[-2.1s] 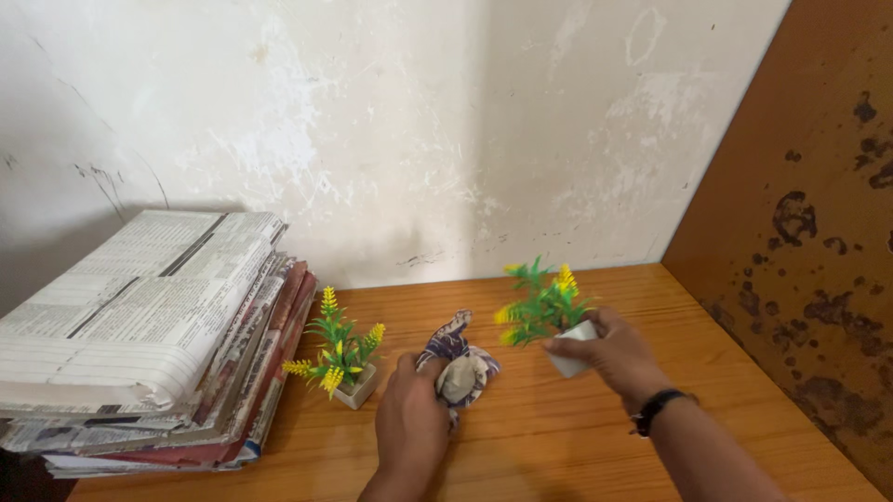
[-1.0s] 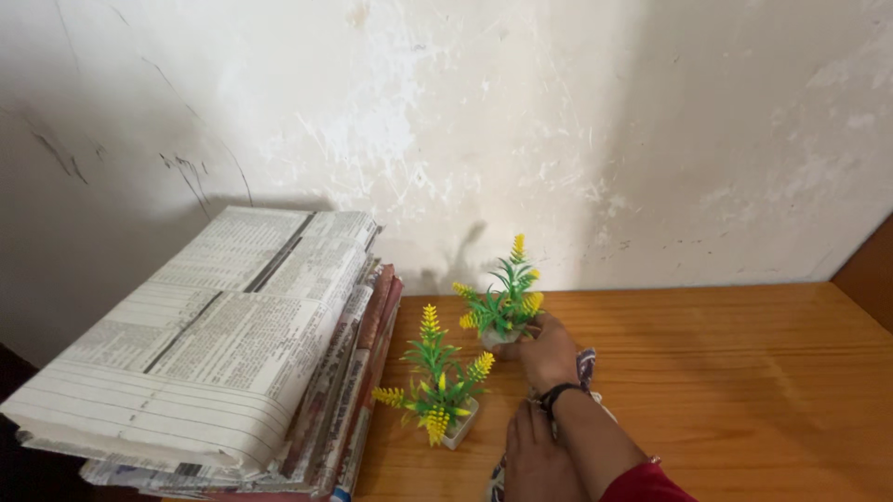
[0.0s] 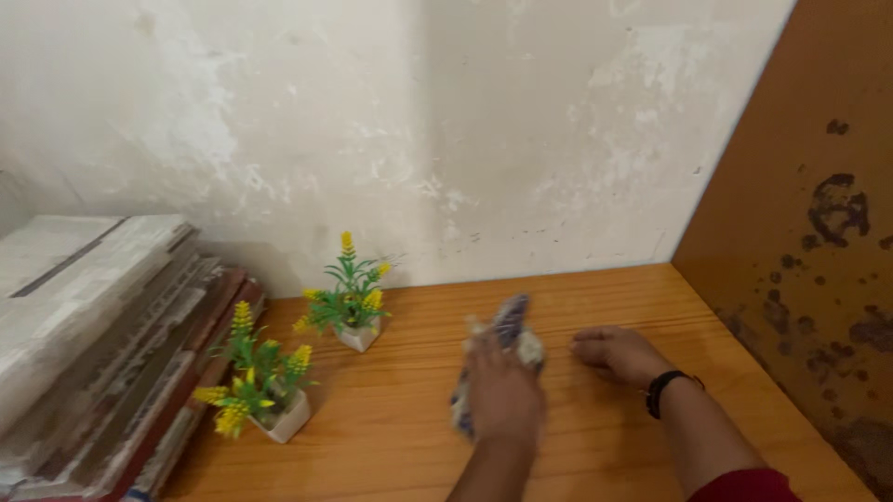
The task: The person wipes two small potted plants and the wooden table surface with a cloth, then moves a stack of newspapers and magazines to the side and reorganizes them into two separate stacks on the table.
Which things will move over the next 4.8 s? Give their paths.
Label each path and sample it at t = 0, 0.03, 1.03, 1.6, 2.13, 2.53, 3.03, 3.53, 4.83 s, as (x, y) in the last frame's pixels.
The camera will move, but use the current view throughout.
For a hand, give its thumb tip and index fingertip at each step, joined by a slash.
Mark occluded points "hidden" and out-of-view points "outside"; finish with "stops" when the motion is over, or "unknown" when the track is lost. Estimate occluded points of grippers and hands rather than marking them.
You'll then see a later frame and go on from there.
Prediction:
purple and white patterned cloth: (502, 356) (518, 354) (654, 304) (708, 388) (468, 404) (507, 350) (682, 361) (669, 428) (430, 490)
left hand: (529, 368)/(504, 346) (539, 366)/(521, 347) (676, 320)/(667, 295) (730, 390)/(738, 382) (498, 424)/(480, 395) (527, 366)/(526, 320) (711, 380)/(705, 350) (677, 454)/(673, 411) outside/(441, 484)
right hand: (575, 343)/(574, 338) (578, 344)/(575, 339) (746, 317)/(745, 333) (702, 340)/(696, 356) (714, 408)/(697, 394) (723, 402)/(697, 385) (745, 398)/(777, 360) (817, 489)/(809, 460) (852, 497)/(847, 498)

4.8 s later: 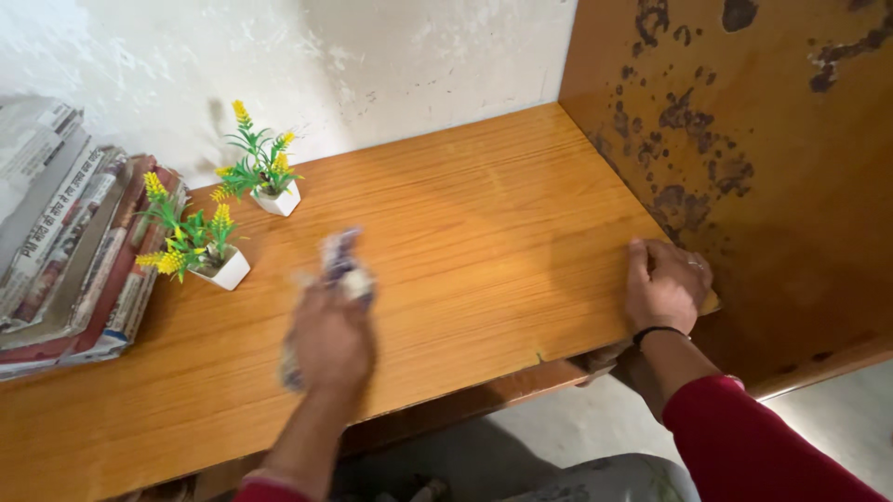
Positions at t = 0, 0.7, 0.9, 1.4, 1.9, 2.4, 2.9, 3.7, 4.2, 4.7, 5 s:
purple and white patterned cloth: (335, 296) (556, 261) (471, 212) (553, 170) (637, 228) (598, 328) (349, 293) (407, 202) (492, 160) (359, 181) (376, 221)
left hand: (354, 302)/(346, 293) (571, 286)/(567, 281) (492, 225)/(478, 211) (592, 173)/(569, 158) (667, 265)/(666, 232) (599, 372)/(611, 353) (368, 315)/(359, 291) (420, 212)/(411, 193) (501, 163)/(503, 151) (375, 181)/(366, 166) (388, 236)/(385, 210)
right hand: (636, 240)/(641, 247) (670, 245)/(668, 249) (662, 248)/(664, 244) (667, 245)/(664, 244) (678, 239)/(708, 223) (695, 236)/(662, 237) (550, 257)/(559, 249) (467, 217)/(478, 201) (483, 207)/(500, 186) (472, 215)/(492, 190) (474, 205)/(476, 201)

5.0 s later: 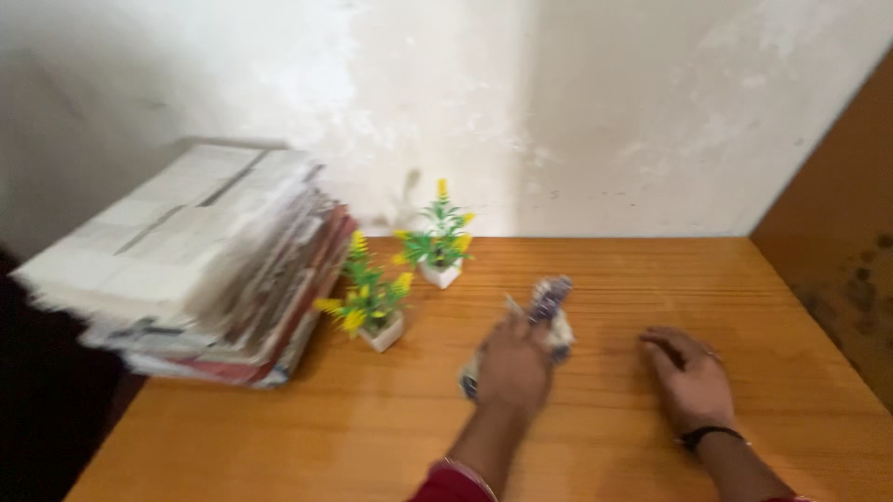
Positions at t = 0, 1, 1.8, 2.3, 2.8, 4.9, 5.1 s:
purple and white patterned cloth: (530, 330) (376, 430) (388, 404) (199, 442) (263, 449) (680, 352) (772, 372)
left hand: (541, 352)/(541, 321) (397, 448)/(380, 410) (404, 422)/(401, 404) (210, 446)/(210, 424) (299, 455)/(279, 419) (684, 366)/(663, 329) (742, 375)/(735, 347)
right hand: (649, 346)/(645, 337) (482, 420)/(503, 372) (493, 413)/(515, 383) (414, 421)/(445, 378) (413, 404)/(428, 374) (759, 398)/(786, 391) (768, 384)/(796, 388)

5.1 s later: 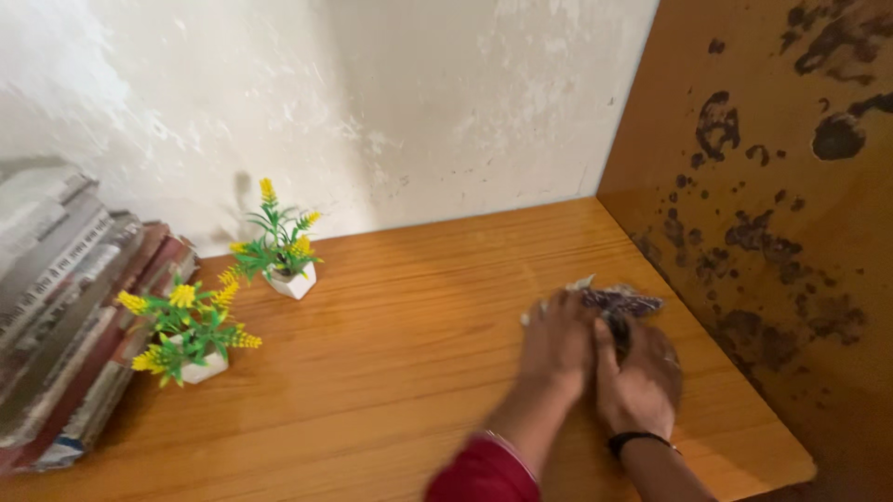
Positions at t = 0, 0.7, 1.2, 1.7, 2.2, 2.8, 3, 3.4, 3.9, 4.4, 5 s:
purple and white patterned cloth: (603, 311) (488, 222) (633, 289) (464, 243) (620, 317) (434, 385) (374, 444) (398, 458) (669, 449) outside hidden
left hand: (578, 320)/(573, 294) (506, 230)/(481, 210) (617, 317)/(625, 286) (477, 259)/(456, 234) (618, 372)/(612, 318) (446, 409)/(438, 368) (400, 422)/(394, 382) (420, 443)/(412, 381) (705, 468)/(697, 397) outside outside
right hand: (599, 323)/(629, 321) (580, 332)/(613, 323) (619, 317)/(661, 308) (610, 317)/(650, 312) (621, 317)/(645, 307) (424, 417)/(442, 376) (379, 444)/(388, 402) (391, 487)/(370, 442) (676, 425)/(671, 396) outside outside

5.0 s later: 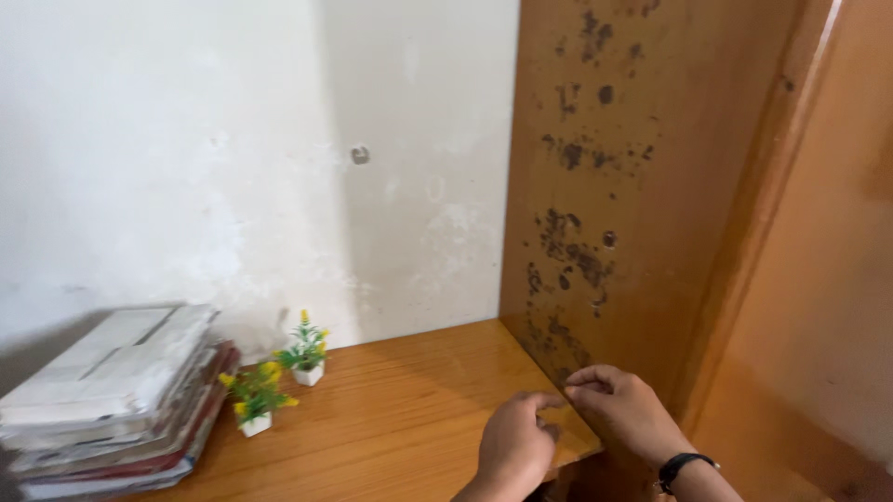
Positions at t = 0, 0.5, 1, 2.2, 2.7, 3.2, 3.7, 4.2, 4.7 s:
thick book covered in black-and-white newspaper: (112, 363) (112, 363) (112, 363) (136, 372) (183, 368) (327, 360) (356, 372) (387, 378) (398, 395)
left hand: (556, 429)/(556, 408) (421, 399)/(417, 387) (211, 384)/(217, 363) outside/(9, 428) (88, 387)/(94, 385) (280, 354)/(276, 342) (337, 348)/(331, 334) (387, 390)/(389, 356) (412, 426)/(417, 395)
right hand: (575, 390)/(574, 385) (425, 391)/(427, 385) (230, 388)/(240, 374) (129, 375)/(137, 381) (192, 374)/(196, 383) (341, 380)/(332, 391) (368, 394)/(354, 401) (413, 367)/(393, 371) (436, 385)/(424, 401)

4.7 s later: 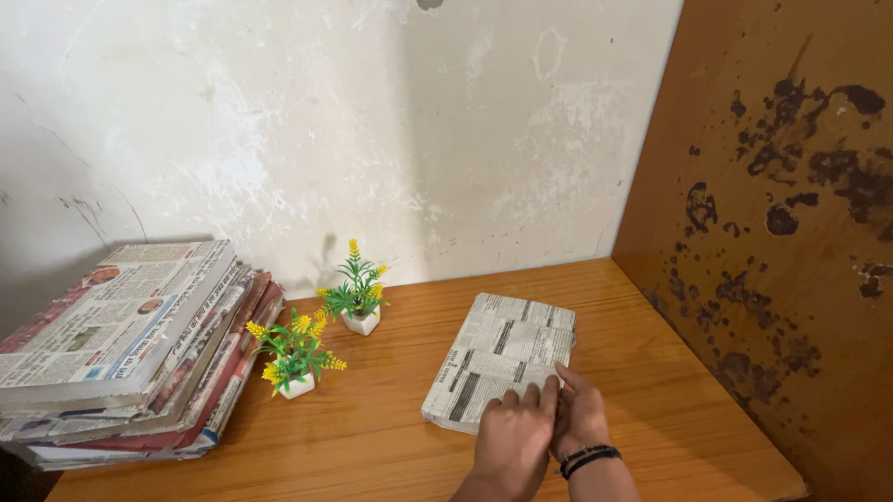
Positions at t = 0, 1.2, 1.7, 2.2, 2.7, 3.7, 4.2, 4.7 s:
book covered in colorful newspaper with red headline: (116, 315) (116, 315) (116, 315) (170, 315) (184, 312) (295, 295) (480, 313) (529, 362)
left hand: (536, 428)/(545, 383) (405, 464)/(420, 434) (168, 365)/(171, 353) outside outside (119, 367)/(145, 358) (370, 343)/(376, 332) (449, 376)/(452, 374)
right hand: (563, 363)/(541, 377) (431, 377)/(431, 362) (262, 424)/(260, 397) (155, 334)/(177, 343) (169, 336)/(185, 345) (267, 332)/(287, 324) (492, 362)/(506, 346) (554, 393)/(555, 395)

